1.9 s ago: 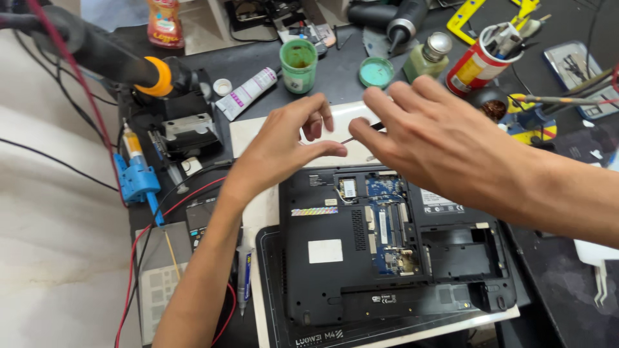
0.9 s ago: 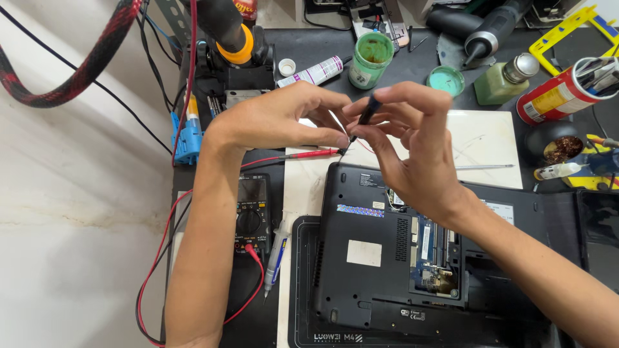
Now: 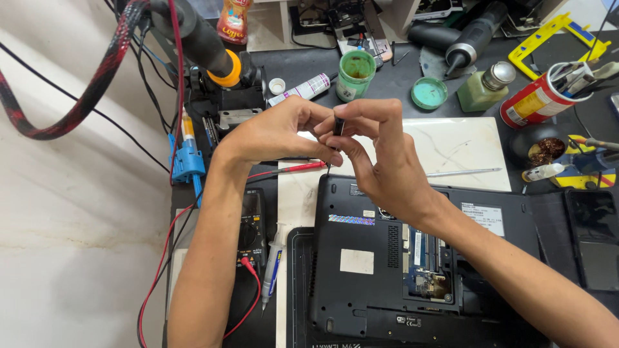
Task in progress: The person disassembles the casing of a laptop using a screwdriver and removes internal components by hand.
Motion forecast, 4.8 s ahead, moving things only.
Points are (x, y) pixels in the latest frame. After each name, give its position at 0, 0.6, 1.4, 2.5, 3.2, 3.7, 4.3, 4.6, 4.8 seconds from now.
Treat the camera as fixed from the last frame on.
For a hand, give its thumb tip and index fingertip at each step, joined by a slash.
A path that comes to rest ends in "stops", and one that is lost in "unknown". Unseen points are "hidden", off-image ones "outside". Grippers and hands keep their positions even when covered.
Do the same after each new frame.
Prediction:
black precision screwdriver: (337, 133) (339, 131) (345, 127) (337, 128) (337, 130) (338, 136) (400, 118) (405, 117) (372, 131)
left hand: (332, 161)/(327, 151) (333, 150)/(332, 152) (347, 164)/(359, 129) (335, 148)/(357, 115) (336, 159)/(345, 135) (325, 188)/(329, 150) (337, 180)/(336, 172) (328, 167)/(330, 161) (315, 167)/(324, 161)
right hand: (337, 138)/(348, 109) (326, 137)/(354, 101) (329, 133)/(357, 99) (339, 131)/(348, 109) (333, 128)/(352, 108) (332, 145)/(346, 106) (408, 120)/(450, 79) (411, 117)/(454, 82) (377, 137)/(404, 98)

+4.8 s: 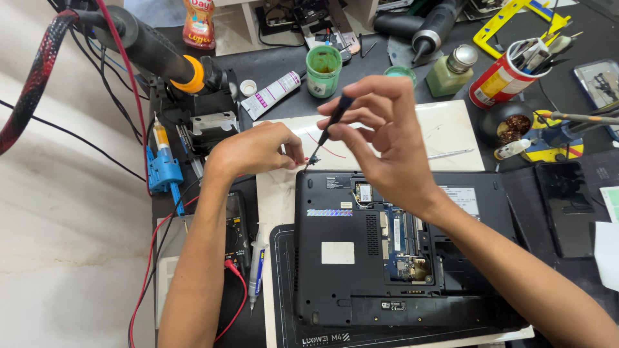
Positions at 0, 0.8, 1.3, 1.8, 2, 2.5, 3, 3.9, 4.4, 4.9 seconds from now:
black precision screwdriver: (331, 126) (307, 133) (305, 135) (302, 135) (305, 135) (303, 131) (306, 125) (342, 163) stops
left hand: (291, 167)/(299, 161) (291, 175)/(299, 169) (293, 176)/(298, 169) (293, 175)/(300, 168) (293, 175)/(299, 168) (293, 177)/(300, 170) (295, 175)/(303, 168) (276, 177)/(282, 172) stops
right hand: (338, 131)/(355, 91) (312, 140)/(323, 103) (303, 139)/(316, 105) (304, 135)/(312, 110) (300, 132)/(308, 108) (303, 134)/(310, 95) (308, 128)/(315, 88) (355, 167)/(345, 158) (354, 177)/(352, 164) (354, 175)/(351, 162)

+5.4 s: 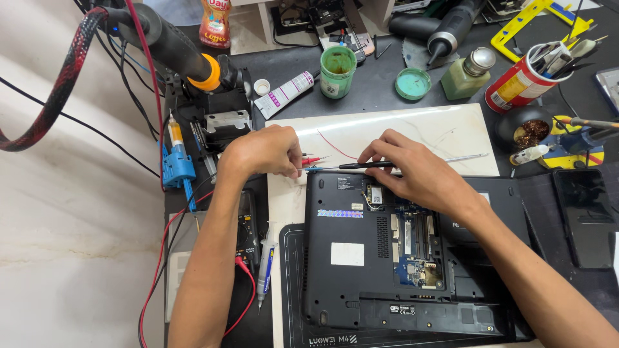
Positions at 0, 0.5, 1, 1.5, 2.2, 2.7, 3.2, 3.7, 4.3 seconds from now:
black precision screwdriver: (358, 166) (358, 164) (358, 169) (406, 155) outside outside outside outside outside
left hand: (293, 177)/(294, 169) (293, 178)/(294, 170) (292, 180)/(292, 172) (332, 161)/(335, 155) (532, 249)/(532, 242) outside outside outside outside
right hand: (367, 174)/(367, 162) (370, 171)/(369, 160) (367, 175)/(366, 164) (414, 166)/(415, 152) outside outside outside outside outside

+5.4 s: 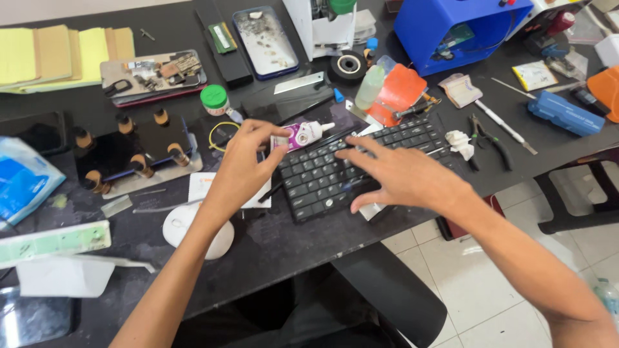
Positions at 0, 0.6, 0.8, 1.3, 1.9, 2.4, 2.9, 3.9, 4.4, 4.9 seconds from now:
black precision screwdriver: (387, 174) (174, 217) outside outside outside outside outside outside outside outside
pink and white glue tube: (300, 134) (189, 240) (120, 306) hidden hidden hidden hidden hidden hidden hidden
left hand: (286, 146)/(288, 133) (82, 300)/(79, 277) outside outside outside outside outside outside outside outside
right hand: (355, 211)/(342, 152) (186, 233)/(164, 213) outside outside outside outside outside outside outside outside

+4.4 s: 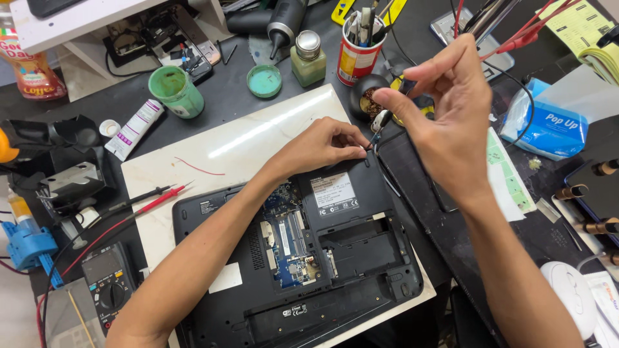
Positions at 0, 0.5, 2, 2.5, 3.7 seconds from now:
black precision screwdriver: (395, 104) (386, 103) (392, 87) (425, 75) (486, 158)
left hand: (365, 153)/(368, 147) (364, 152)/(366, 147) (367, 152)/(368, 146) (367, 139)/(364, 140) (374, 132)/(352, 141)
right hand: (380, 96)/(412, 70) (386, 94)/(407, 72) (390, 89)/(413, 52) (431, 60)/(471, 17) (479, 139)/(486, 121)

